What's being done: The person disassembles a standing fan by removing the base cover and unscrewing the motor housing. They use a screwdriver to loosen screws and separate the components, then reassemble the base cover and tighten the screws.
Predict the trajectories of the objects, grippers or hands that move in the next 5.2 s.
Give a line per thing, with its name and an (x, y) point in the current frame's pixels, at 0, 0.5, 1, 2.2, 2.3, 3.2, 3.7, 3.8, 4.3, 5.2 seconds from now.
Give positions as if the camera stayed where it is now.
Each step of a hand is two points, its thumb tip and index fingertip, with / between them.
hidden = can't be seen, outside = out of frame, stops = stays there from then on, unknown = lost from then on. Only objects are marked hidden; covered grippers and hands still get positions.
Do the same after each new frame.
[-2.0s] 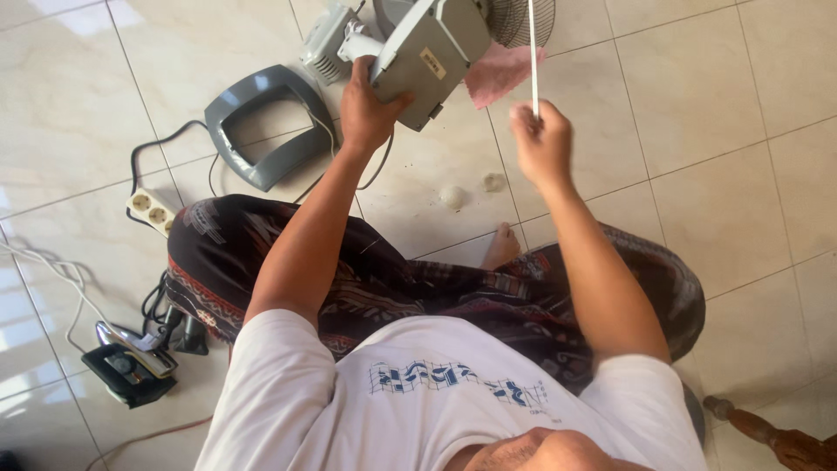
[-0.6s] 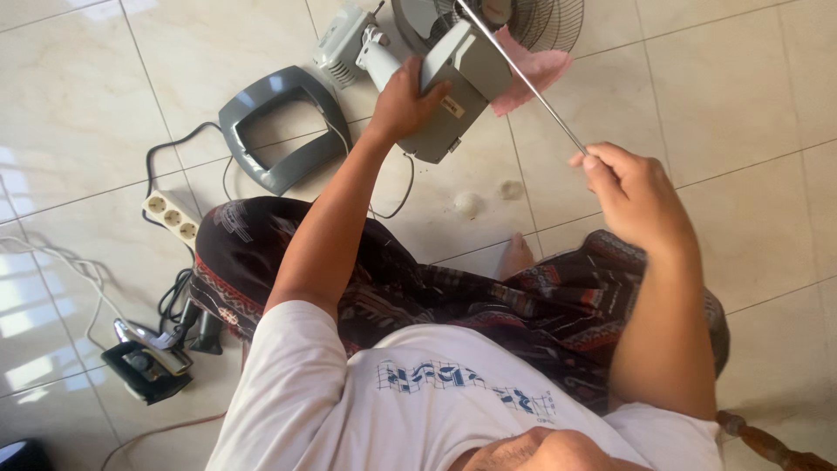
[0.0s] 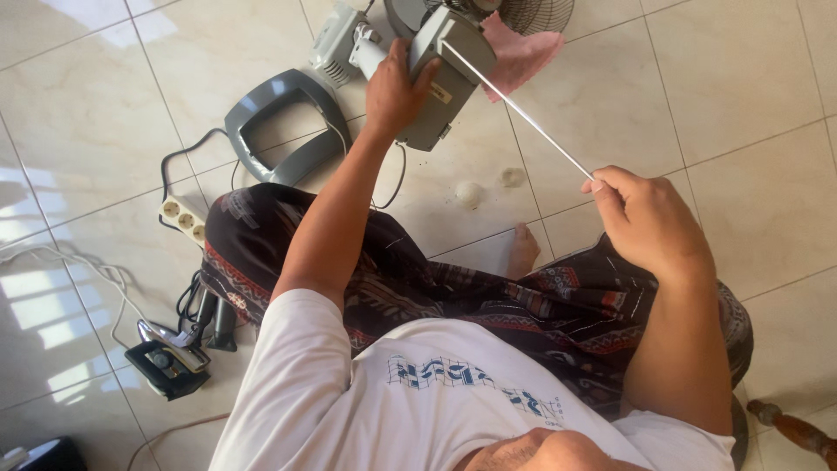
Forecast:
gray fan body with motor: (432, 71) (431, 73) (429, 74) (431, 89) (430, 89) (422, 85) (420, 84) stops
long screwdriver: (534, 124) (523, 134) (520, 132) (527, 151) (523, 150) (512, 152) (497, 148) (493, 150) (498, 150) (488, 144)
left hand: (437, 61)/(410, 46) (433, 63)/(413, 47) (436, 63)/(413, 44) (443, 91)/(419, 77) (440, 89)/(416, 76) (432, 87)/(411, 66) (429, 93)/(410, 74) (428, 94)/(409, 76) (429, 92)/(410, 75) (429, 84)/(408, 67)
right hand: (596, 183)/(589, 188) (583, 188)/(576, 193) (580, 188)/(575, 192) (586, 205)/(587, 198) (577, 205)/(578, 193) (568, 206)/(567, 179) (555, 208)/(555, 185) (558, 209)/(551, 184) (546, 200)/(573, 214) (539, 202)/(543, 180)

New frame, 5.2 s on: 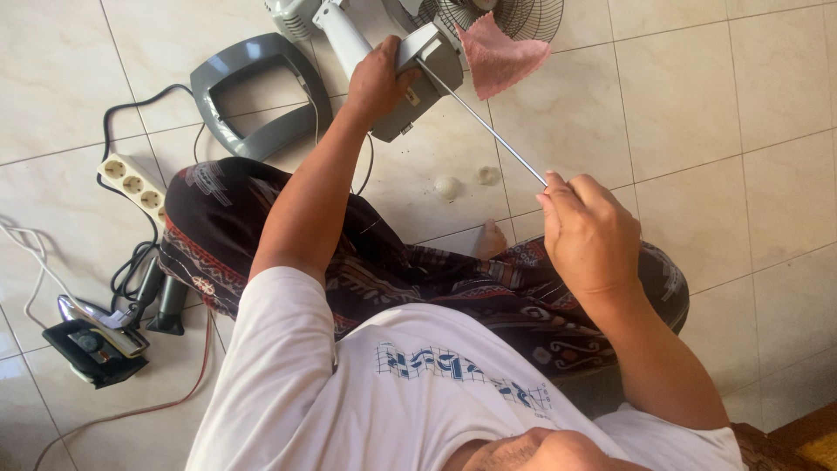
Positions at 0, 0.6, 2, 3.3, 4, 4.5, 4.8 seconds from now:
right hand: (541, 198)/(546, 177) (532, 196)/(541, 185) (549, 186)/(567, 173) (549, 184)/(548, 162) (545, 179)/(558, 167) (554, 163)/(562, 171) (540, 175)/(547, 155)

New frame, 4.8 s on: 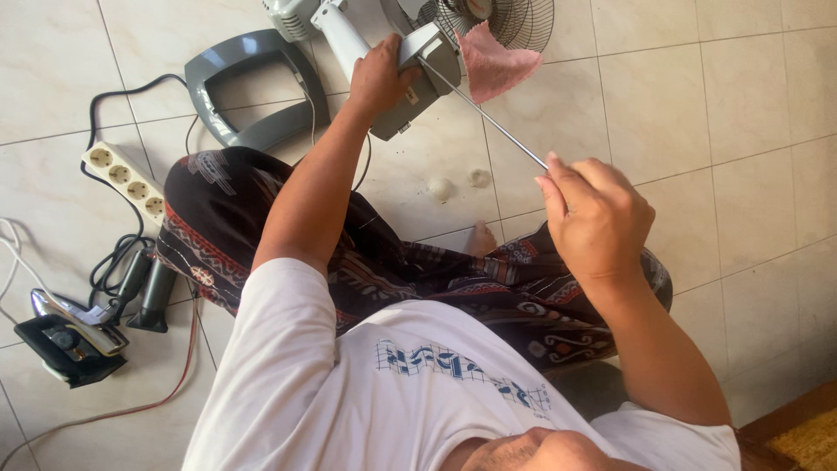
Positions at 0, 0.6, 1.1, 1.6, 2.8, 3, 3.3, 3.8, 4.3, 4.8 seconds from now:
gray fan body with motor: (407, 64) (405, 63) (404, 63) (403, 62) (402, 61) (401, 61) (400, 58) (399, 55) (399, 50) (396, 48)
left hand: (416, 73)/(398, 49) (416, 70)/(398, 49) (414, 71)/(398, 48) (414, 69)/(398, 47) (412, 64)/(394, 42) (411, 64)/(394, 42) (411, 63)/(393, 40) (408, 60)/(391, 37) stops

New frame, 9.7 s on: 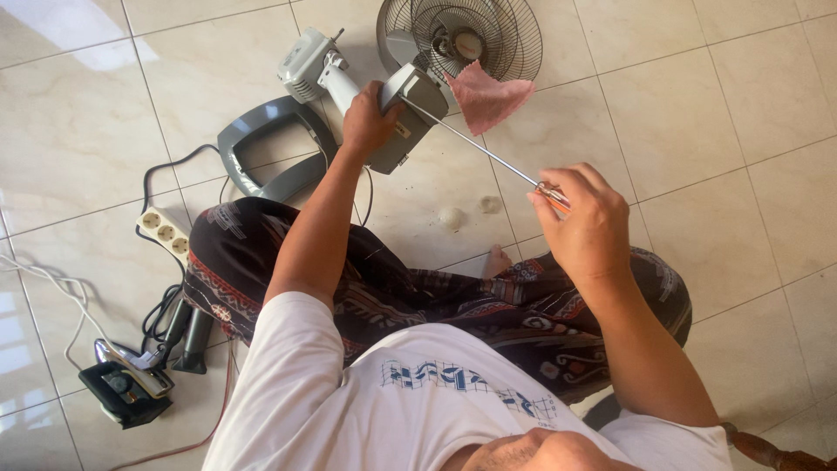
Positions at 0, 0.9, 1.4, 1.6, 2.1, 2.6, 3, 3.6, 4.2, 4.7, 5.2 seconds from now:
long screwdriver: (485, 152) (489, 152) (515, 92) (452, 60) (393, 61) (380, 57) (373, 61) (378, 57) (385, 57) (372, 64) (362, 67)
right hand: (532, 195)/(546, 177) (548, 191)/(552, 181) (497, 181)/(501, 180) (441, 122)/(452, 142) (400, 97)/(409, 92) (403, 94)/(410, 97) (403, 94)/(407, 93) (403, 95)/(412, 98) (405, 96)/(412, 94) (406, 95)/(411, 93) (404, 96)/(414, 99)

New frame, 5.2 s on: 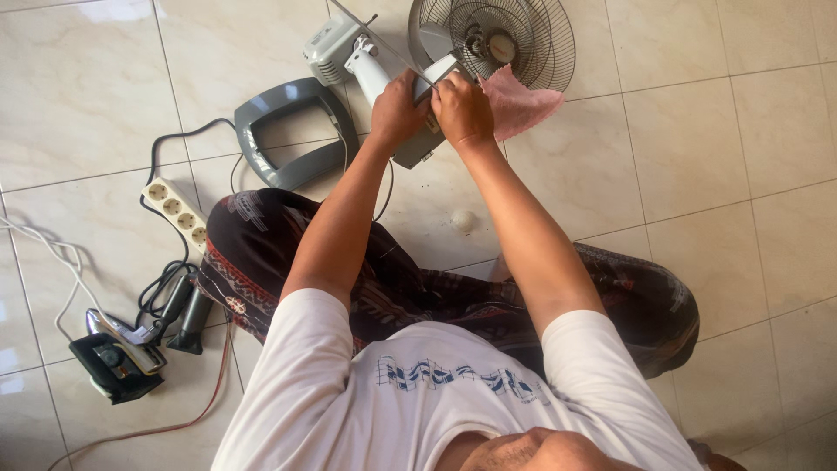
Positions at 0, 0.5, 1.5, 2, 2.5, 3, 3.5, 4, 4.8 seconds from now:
gray fan body with motor: (421, 92) (420, 92) (424, 112) (417, 115) (421, 112) (410, 100) (410, 91) (401, 81) (411, 81)
long screwdriver: (395, 54) (399, 54) (545, 129) (526, 189) (534, 182) (500, 96) (505, 56) (506, 48) (494, 105)
left hand: (428, 96)/(419, 78) (428, 97)/(418, 79) (425, 110)/(411, 89) (409, 115)/(402, 94) (417, 108)/(407, 88) (416, 94)/(399, 72) (410, 98)/(359, 60) (396, 120)/(361, 104) (403, 105)/(377, 80)
right hand: (434, 89)/(444, 93) (438, 89)/(446, 92) (523, 151)/(524, 154) (509, 214)/(511, 215) (518, 205)/(510, 214) (449, 132)/(463, 133) (450, 82)/(473, 91) (455, 69)/(476, 82) (527, 176)/(518, 171)

